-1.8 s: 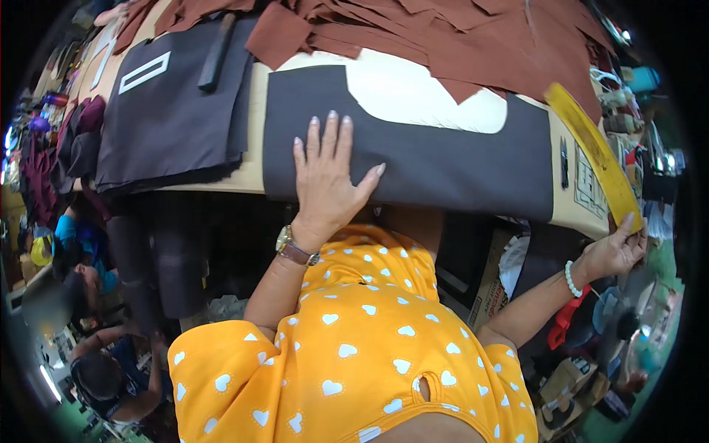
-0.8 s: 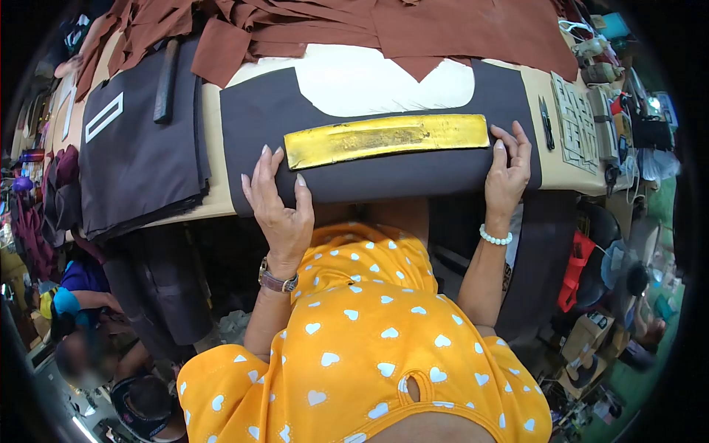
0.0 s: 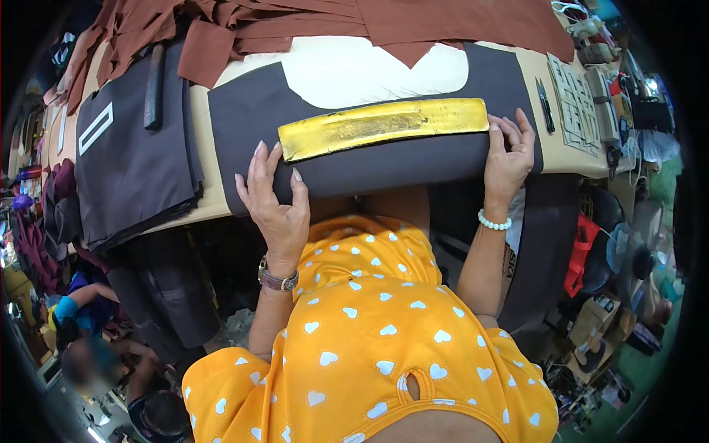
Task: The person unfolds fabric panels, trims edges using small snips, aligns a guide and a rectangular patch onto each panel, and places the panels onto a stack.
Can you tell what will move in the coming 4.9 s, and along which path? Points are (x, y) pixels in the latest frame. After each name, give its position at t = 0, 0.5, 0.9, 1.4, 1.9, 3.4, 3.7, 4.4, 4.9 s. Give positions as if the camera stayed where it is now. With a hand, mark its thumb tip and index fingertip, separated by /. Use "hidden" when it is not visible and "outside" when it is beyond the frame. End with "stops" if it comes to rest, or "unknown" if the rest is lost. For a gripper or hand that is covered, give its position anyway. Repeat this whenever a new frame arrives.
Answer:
white rectangular slotted patch: hidden hidden hidden hidden hidden (493, 114) (391, 164) (387, 160) (394, 159)
left hand: (294, 175)/(270, 145) (293, 176)/(295, 153) (293, 176)/(295, 150) (292, 176)/(294, 152) (294, 181)/(301, 150) (318, 155)/(321, 141) (308, 158)/(307, 117) (328, 170)/(309, 114) (328, 169)/(313, 115)
right hand: (496, 124)/(510, 112) (493, 126)/(508, 112) (496, 127)/(511, 114) (495, 125)/(509, 113) (488, 134)/(481, 119) (548, 133)/(558, 105) (453, 150)/(453, 130) (457, 145)/(467, 125) (459, 149)/(476, 128)

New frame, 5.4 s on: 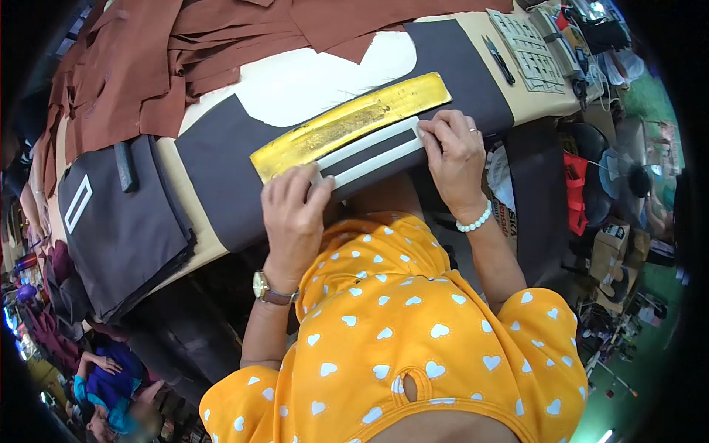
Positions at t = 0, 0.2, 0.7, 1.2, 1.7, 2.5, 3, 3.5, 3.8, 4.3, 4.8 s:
yellow guide strip: (350, 122) (350, 122) (350, 122) (350, 122) (350, 114) (507, 43) stops
dark gray fabric panel: (357, 161) (357, 161) (357, 161) (357, 161) (357, 161) (339, 134) (248, 164) (111, 221) (100, 214) (111, 209) (117, 205)
white rectangular slotted patch: (368, 153) (373, 154) (385, 159) (385, 159) (385, 159) (363, 155) (270, 165) (71, 229) (72, 213) (76, 206) (76, 206)
left hand: (314, 195)/(320, 171) (330, 213)/(327, 184) (328, 217)/(324, 181) (310, 229)/(305, 200) (238, 180)/(206, 164) (242, 183)/(209, 173) (152, 237)/(109, 232) (50, 251)/(29, 257) (50, 240)/(31, 245) (83, 185)/(67, 199) (87, 172)/(74, 177)
right hand: (424, 134)/(426, 123) (341, 202)/(343, 162) (365, 192)/(383, 134) (411, 156)/(441, 110) (362, 122)/(351, 82) (479, 66)/(489, 64) (461, 26)/(462, 29) (113, 111)/(87, 86) (111, 109)/(87, 87) (113, 104)/(103, 72) (131, 138)/(119, 106)

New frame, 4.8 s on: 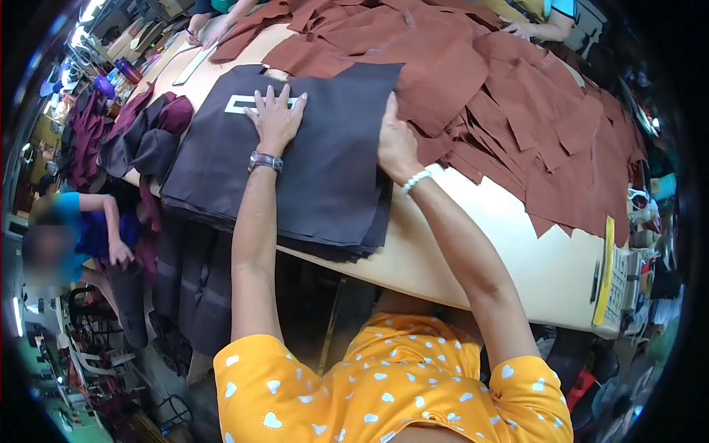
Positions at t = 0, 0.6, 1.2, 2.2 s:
dark gray fabric panel: (310, 155) (310, 150) (318, 152) (401, 217)
dark metal bar with handle: hidden (410, 86) (384, 93) hidden
left hand: (304, 98)/(283, 84) (306, 101)/(288, 87) (311, 106)/(287, 87) (463, 213)/(459, 169)
right hand: (381, 131)/(392, 99) (400, 66)/(431, 65) (373, 98)/(405, 80) (550, 401)/(550, 400)

